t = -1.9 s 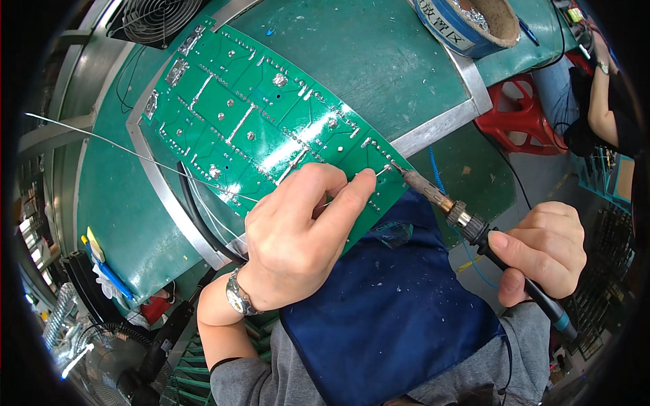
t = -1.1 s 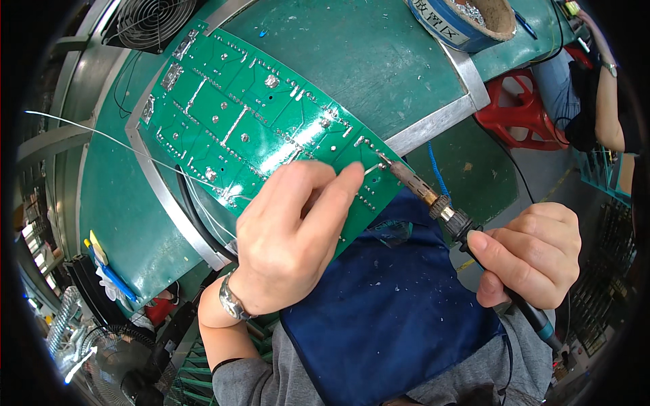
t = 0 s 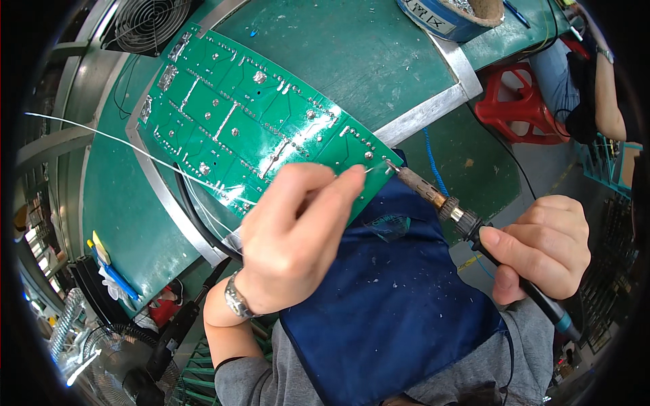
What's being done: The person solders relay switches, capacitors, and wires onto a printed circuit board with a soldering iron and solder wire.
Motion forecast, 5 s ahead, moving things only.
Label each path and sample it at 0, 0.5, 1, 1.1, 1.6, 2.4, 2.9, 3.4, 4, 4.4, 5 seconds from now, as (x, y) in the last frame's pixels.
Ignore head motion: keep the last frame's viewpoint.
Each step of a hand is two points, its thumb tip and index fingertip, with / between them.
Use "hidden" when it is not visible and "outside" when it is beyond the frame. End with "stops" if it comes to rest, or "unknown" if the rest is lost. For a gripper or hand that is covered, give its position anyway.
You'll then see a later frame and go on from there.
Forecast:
soldering iron: (473, 227) (525, 65) (530, 86) (520, 131) (469, 145) (461, 120) (437, 120) (475, 121) (543, 37) (540, 50) (428, 88)
solder wire: (181, 172) (123, 200) (147, 206) (162, 211) (181, 207) (173, 203) (170, 185) (163, 192) (147, 186) (145, 190) (156, 188)
left hand: (343, 194)/(356, 173) (241, 202)/(237, 187) (273, 219)/(271, 200) (290, 215)/(290, 197) (322, 222)/(328, 197) (302, 201)/(302, 179) (301, 180)/(297, 157) (289, 182)/(282, 161) (280, 189)/(272, 172) (272, 185)/(261, 167) (278, 178)/(269, 158)
right hand: (493, 270)/(490, 233) (531, 59)/(521, 35) (563, 107)/(554, 81) (565, 141)/(545, 112) (504, 135)/(480, 122) (509, 98)/(482, 94) (472, 108)/(449, 96) (523, 106)/(489, 92) (571, 43)/(558, 30) (572, 55)/(558, 42) (465, 62)/(442, 62)

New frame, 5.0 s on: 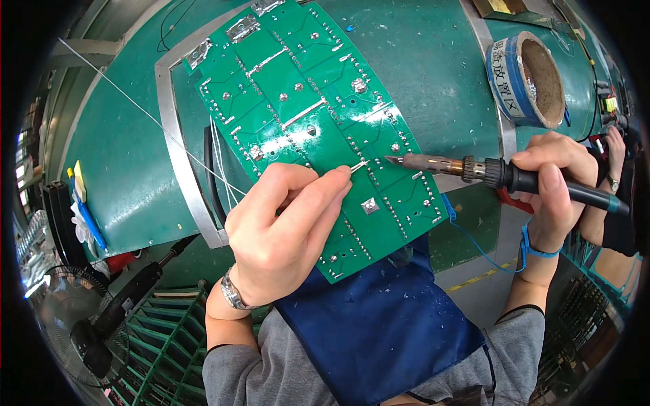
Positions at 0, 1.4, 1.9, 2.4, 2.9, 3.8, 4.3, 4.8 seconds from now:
soldering iron: (503, 174) (577, 148) (472, 106) (472, 101) (563, 143) (575, 162) (587, 153) (579, 156)
solder wire: (188, 153) (157, 103) (167, 104) (167, 105) (152, 107) (111, 124) (134, 128) (134, 125)
left hand: (332, 189)/(339, 171) (280, 144)/(278, 120) (302, 135)/(301, 111) (300, 129)/(300, 107) (283, 128)/(277, 104) (191, 130)/(185, 114) (217, 129)/(211, 113) (218, 125)/(213, 111)
right hand: (541, 174)/(519, 156) (600, 169)/(593, 146) (516, 96)/(488, 91) (514, 85)/(484, 86) (601, 163)/(583, 133) (602, 180)/(593, 166) (617, 192)/(608, 170) (610, 191)/(599, 163)

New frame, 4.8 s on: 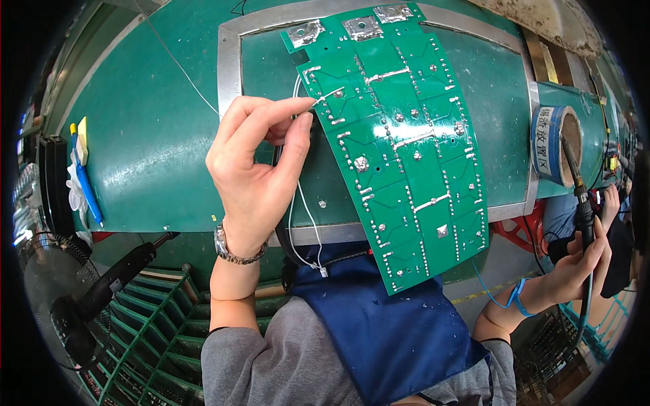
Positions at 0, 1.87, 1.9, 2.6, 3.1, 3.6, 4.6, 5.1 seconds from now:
soldering iron: (584, 213) (514, 256) (511, 254) (495, 238) (539, 242) (582, 231) (495, 281) (493, 280)
solder wire: (195, 89) (232, 160) (230, 160) (232, 168) (221, 171) (240, 194) (256, 198) (258, 196)
left hand: (303, 120)/(306, 104) (352, 232)/(363, 223) (351, 234)/(362, 225) (352, 236)/(367, 228) (345, 236)/(357, 227) (364, 260)/(379, 257) (371, 276)/(389, 271) (373, 275)/(390, 269)
right hand: (602, 243)/(598, 220) (555, 269)/(540, 240) (552, 267)/(537, 240) (532, 239)/(514, 225) (579, 249)/(562, 228) (588, 242)/(587, 227) (524, 287)/(514, 265) (522, 286)/(511, 263)

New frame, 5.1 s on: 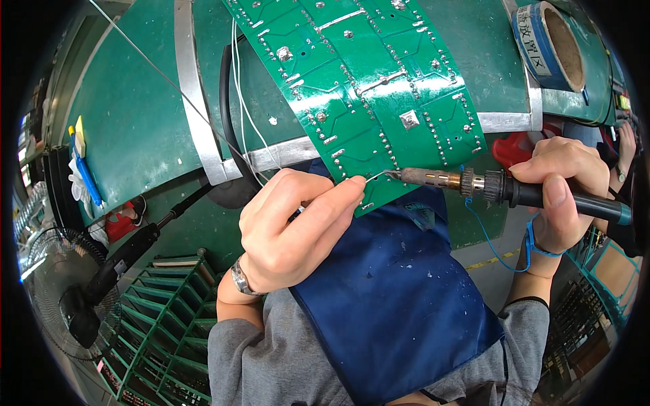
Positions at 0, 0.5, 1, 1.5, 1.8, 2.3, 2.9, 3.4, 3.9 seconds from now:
green circuit board with components and wires: (368, 73) (368, 73) (368, 73) (368, 73) (368, 73) (368, 73) (368, 73) (360, 46) (354, 52)
soldering iron: (502, 188) (594, 155) (600, 149) (597, 158) (592, 156) (592, 142) (541, 144) (511, 144) (514, 143)
solder wire: (203, 119) (185, 114) (179, 98) (169, 96) (161, 94) (140, 109) (118, 82) (107, 66) (107, 66)
left hand: (342, 198)/(352, 179) (330, 191)/(336, 176) (319, 185)/(322, 167) (294, 169)/(293, 152) (292, 164)/(291, 147) (282, 163)/(278, 149) (180, 9)/outside outside outside
right hand: (545, 190)/(523, 165) (616, 177)/(607, 151) (612, 164)/(608, 150) (616, 184)/(611, 161) (613, 188)/(607, 162) (601, 156)/(600, 142) (532, 185)/(534, 148) (458, 170)/(509, 137) (467, 171)/(513, 136)

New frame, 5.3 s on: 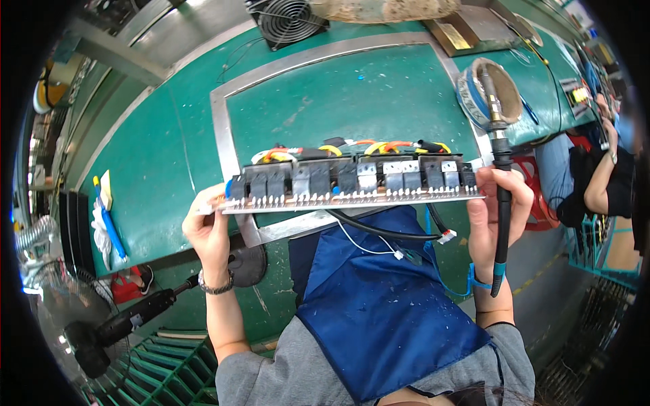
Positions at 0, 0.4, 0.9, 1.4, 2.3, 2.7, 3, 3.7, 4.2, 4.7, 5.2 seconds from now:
green circuit board with components and wires: (351, 181) (349, 196) (350, 204) (366, 208) (352, 205) (341, 192) (345, 190) (283, 119) (326, 132) (359, 143) (369, 172)
soldering iron: (501, 157) (499, 173) (498, 186) (497, 189) (502, 184) (507, 171) (507, 170) (481, 147) (552, 163) (520, 187) (514, 167)
left hand: (225, 200)/(224, 190) (226, 210)/(222, 195) (256, 232)/(256, 184) (345, 202)/(356, 187) (275, 139)/(292, 137) (228, 205)/(234, 181) (246, 204)/(249, 189) (142, 107)/(155, 77) (494, 82)/(491, 64) (504, 180)/(517, 157) (264, 154)/(320, 113)
right hand: (462, 206)/(497, 172) (456, 218)/(493, 187) (453, 234)/(493, 202) (452, 241)/(492, 206) (459, 233)/(498, 198) (477, 213)/(507, 182) (479, 214)/(509, 182) (465, 169)/(479, 142) (550, 190)/(545, 160) (515, 181)/(520, 159) (502, 207)/(503, 174)

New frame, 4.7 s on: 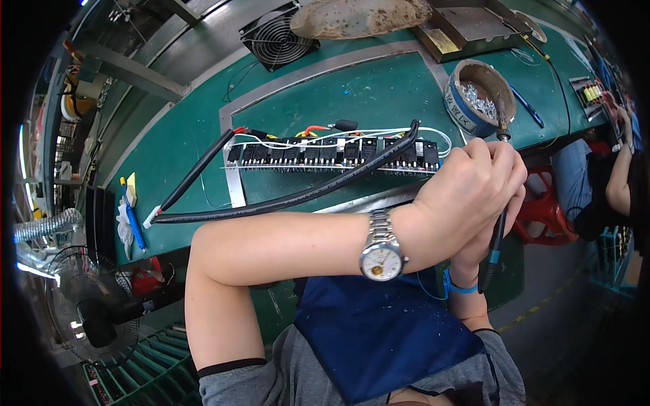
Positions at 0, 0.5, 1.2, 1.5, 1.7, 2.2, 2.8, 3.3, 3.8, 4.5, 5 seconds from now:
green circuit board with components and wires: (333, 154) (345, 179) (342, 189) (349, 189) (350, 189) (352, 186) (346, 189) (346, 192) (348, 194) (349, 189) (349, 187)
soldering iron: (503, 193) (494, 171) (496, 188) (493, 185) (493, 182) (494, 176) (495, 177) (494, 181) (492, 182) (493, 176) (492, 175)
left hand: (484, 185)/(497, 159) (236, 167)/(272, 133) (268, 121)/(278, 130) (285, 107)/(292, 119) (301, 114)/(303, 126) (306, 118)/(305, 132) (312, 122)/(310, 137) (314, 127)/(315, 141) (310, 132)/(314, 138) (309, 130)/(312, 136) (304, 124)/(309, 130)
right hand: (494, 186)/(505, 161) (476, 214)/(485, 179) (474, 228)/(486, 197) (472, 223)/(485, 194) (470, 226)/(483, 192) (467, 212)/(482, 183) (473, 218)/(488, 188) (474, 223)/(487, 194) (468, 228)/(483, 198) (468, 215)/(482, 187) (470, 218)/(482, 184)

